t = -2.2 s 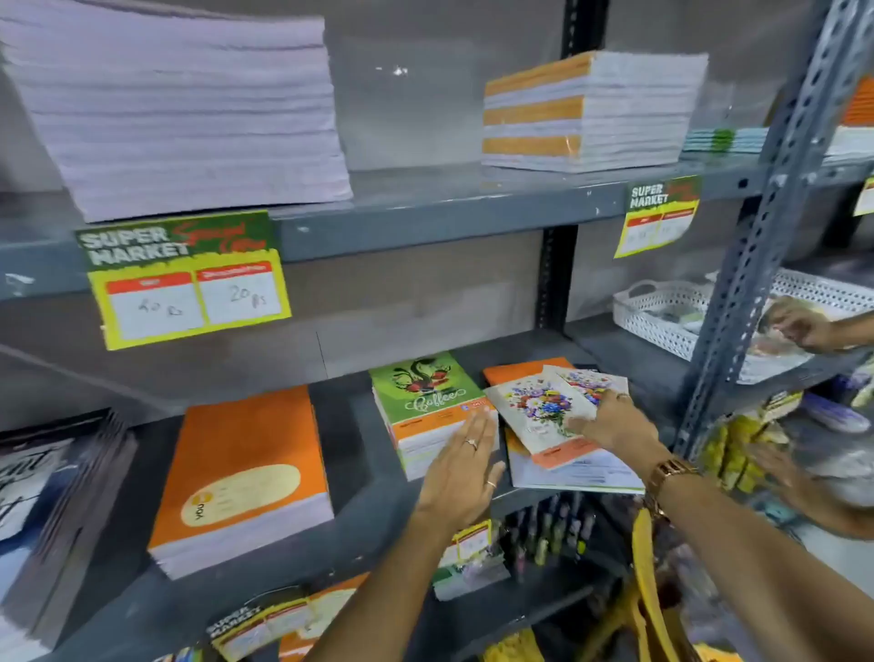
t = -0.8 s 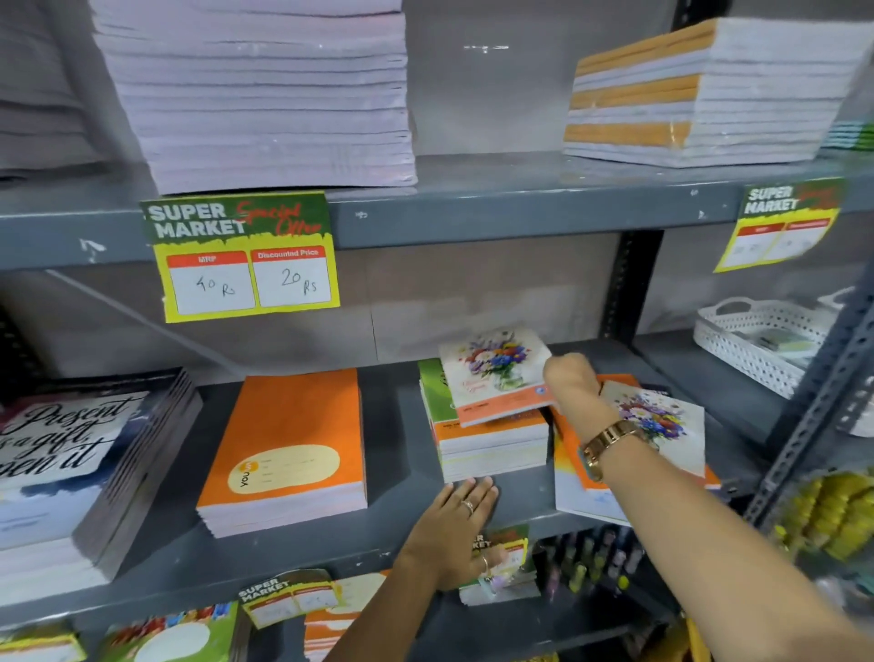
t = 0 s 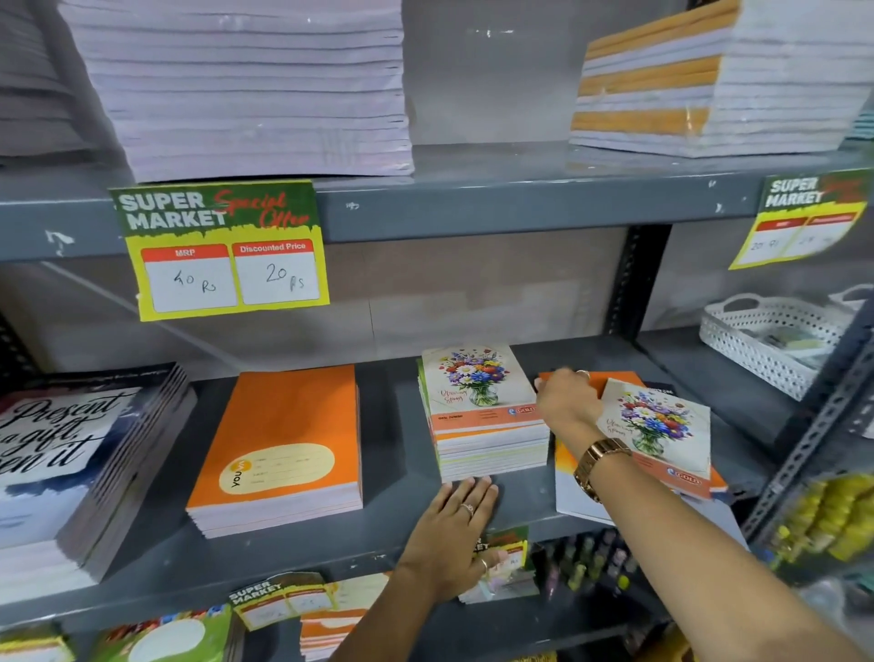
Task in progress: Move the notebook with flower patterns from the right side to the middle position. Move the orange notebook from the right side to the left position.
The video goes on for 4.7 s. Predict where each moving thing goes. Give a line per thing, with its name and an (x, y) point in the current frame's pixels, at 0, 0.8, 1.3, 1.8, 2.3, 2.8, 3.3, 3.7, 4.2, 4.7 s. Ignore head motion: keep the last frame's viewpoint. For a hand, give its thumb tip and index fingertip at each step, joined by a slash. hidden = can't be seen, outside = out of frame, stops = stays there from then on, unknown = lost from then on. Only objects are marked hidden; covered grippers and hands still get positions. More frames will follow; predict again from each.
small notebook with flower bouquet cover: (654, 433) (660, 425) (661, 401) (528, 351) (477, 382) stops
orange notebook with cream label: (615, 416) (615, 416) (615, 416) (615, 416) (615, 416) (615, 416) (652, 429) (667, 424) (660, 421) (667, 385)
left hand: (510, 537)/(490, 501) (593, 523)/(573, 478) (586, 537)/(574, 468) (526, 538)/(507, 476) (495, 555)/(487, 483) (533, 529)/(513, 467) (608, 501)/(584, 455) (621, 479)/(586, 448) (610, 464)/(604, 454) (595, 425)/(604, 406)
right hand: (544, 380)/(562, 381) (628, 439)/(683, 456) (690, 401)/(708, 411) (574, 353)/(567, 355) (529, 379)/(541, 379) (602, 398)/(613, 392) (691, 460)/(696, 466) (675, 461)/(696, 461) (693, 458)/(695, 453) (707, 417)/(721, 421)

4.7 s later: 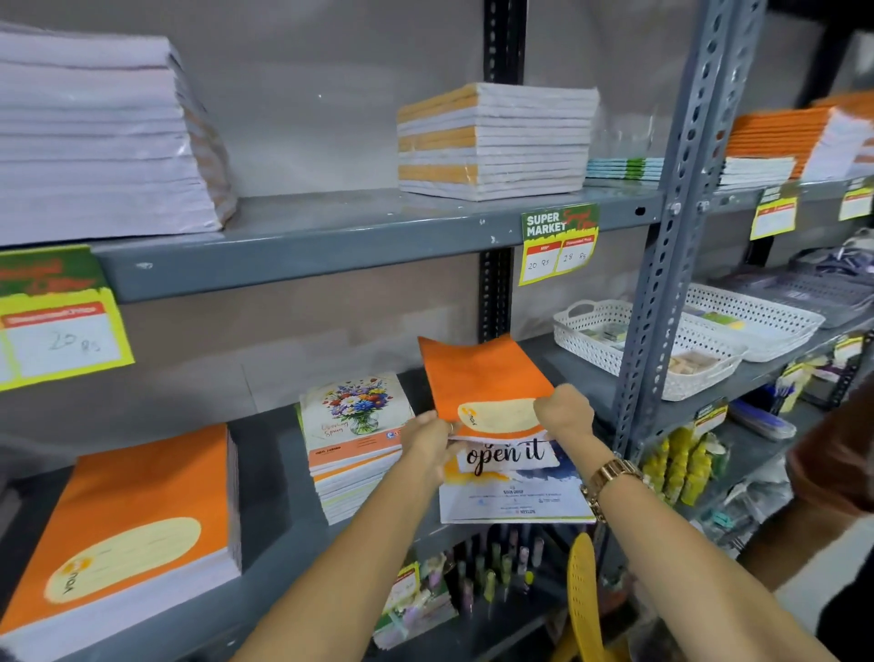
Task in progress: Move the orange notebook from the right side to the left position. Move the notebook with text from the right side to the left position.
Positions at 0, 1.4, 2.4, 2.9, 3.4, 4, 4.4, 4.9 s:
orange notebook with cream label: (488, 386) (98, 514) (122, 513) stops
notebook with 'Present is a gift, open it' cover: (508, 457) (508, 457) (508, 457) (499, 448) (510, 406) (295, 398) outside outside
left hand: (458, 434)/(464, 415) (4, 598)/(3, 613) (373, 487)/(370, 470) (456, 483)/(447, 492) (458, 466)/(466, 443) (235, 468)/(234, 449) outside outside
right hand: (549, 408)/(555, 408) (181, 524)/(205, 523) (481, 450)/(487, 437) (541, 477)/(570, 484) (582, 429)/(600, 434) (395, 404)/(412, 407) (149, 455)/(178, 455) outside

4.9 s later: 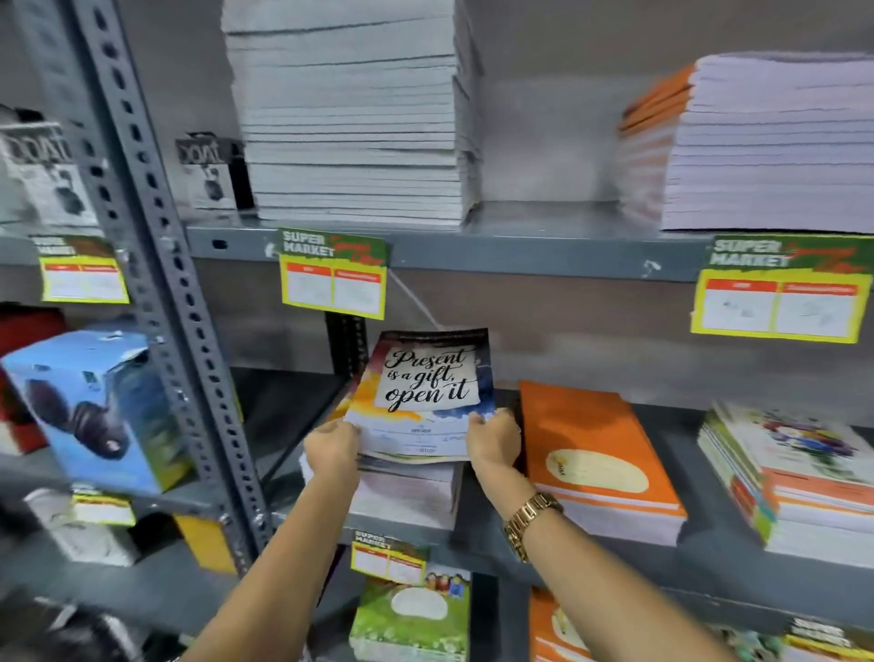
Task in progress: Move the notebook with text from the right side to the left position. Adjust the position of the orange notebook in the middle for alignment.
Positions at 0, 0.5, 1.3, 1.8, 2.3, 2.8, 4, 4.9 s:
notebook with 'Present is a gift, open it' cover: (425, 390) (397, 413) (399, 414) (400, 417) (401, 414) (392, 412) stops
left hand: (348, 437)/(358, 429) (322, 437)/(320, 448) (355, 463)/(359, 433) (361, 466)/(360, 439) (357, 469)/(357, 434) (472, 459)/(453, 433) (551, 494)/(562, 455) (555, 493)/(560, 457)
right hand: (479, 413)/(493, 419) (443, 436)/(460, 417) (416, 469)/(423, 432) (418, 471)/(423, 434) (413, 483)/(422, 448) (564, 470)/(569, 475) (654, 488)/(625, 501) (637, 511)/(626, 477)

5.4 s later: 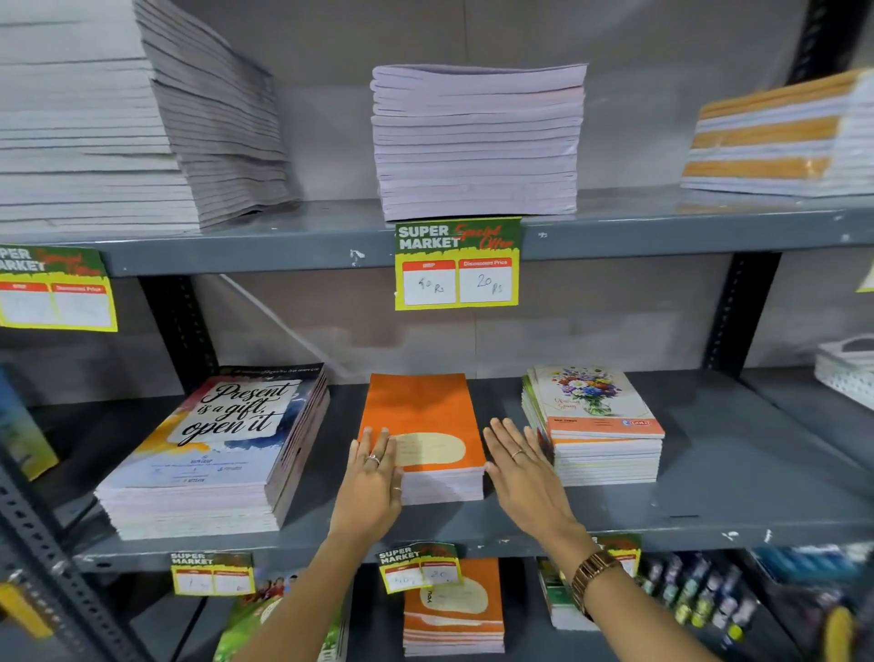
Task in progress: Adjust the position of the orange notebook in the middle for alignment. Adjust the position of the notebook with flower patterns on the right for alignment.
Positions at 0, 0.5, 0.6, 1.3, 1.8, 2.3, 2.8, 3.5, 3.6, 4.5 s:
left hand: (408, 460)/(391, 427) (524, 428)/(505, 399) (545, 425)/(527, 394) (581, 427)/(553, 403) (574, 434)/(559, 405) (572, 440)/(559, 406) (585, 437)/(573, 401) (586, 443)/(559, 420) (587, 444)/(559, 420) (581, 436)/(560, 399)
right hand: (487, 450)/(489, 464) (621, 436)/(626, 410) (633, 427)/(639, 392) (628, 429)/(634, 397) (627, 432)/(636, 397) (628, 433)/(634, 399) (629, 434)/(625, 399) (631, 439)/(637, 431) (632, 440)/(637, 431) (643, 433)/(625, 403)

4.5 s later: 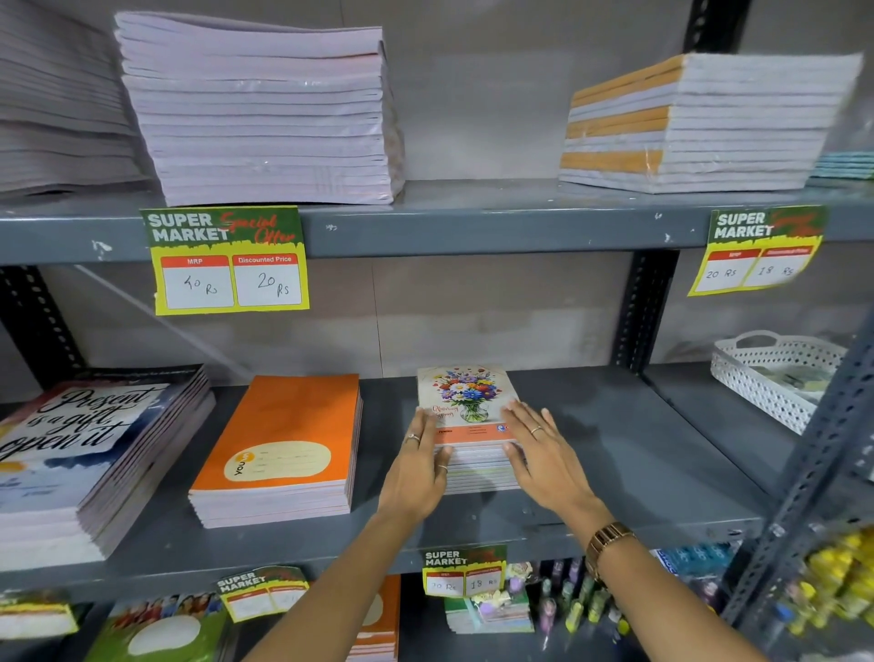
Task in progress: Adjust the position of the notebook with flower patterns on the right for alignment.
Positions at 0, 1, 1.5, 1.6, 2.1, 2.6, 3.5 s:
left hand: (450, 444)/(435, 404) (454, 454)/(409, 412) (471, 468)/(442, 436) (472, 468)/(441, 434) (470, 478)/(442, 438) (475, 483)/(446, 438) (467, 465)/(435, 427)
right hand: (508, 440)/(504, 406) (503, 444)/(514, 405) (506, 460)/(523, 451) (507, 460)/(524, 452) (501, 466)/(523, 448) (500, 478)/(520, 448) (501, 456)/(523, 414)

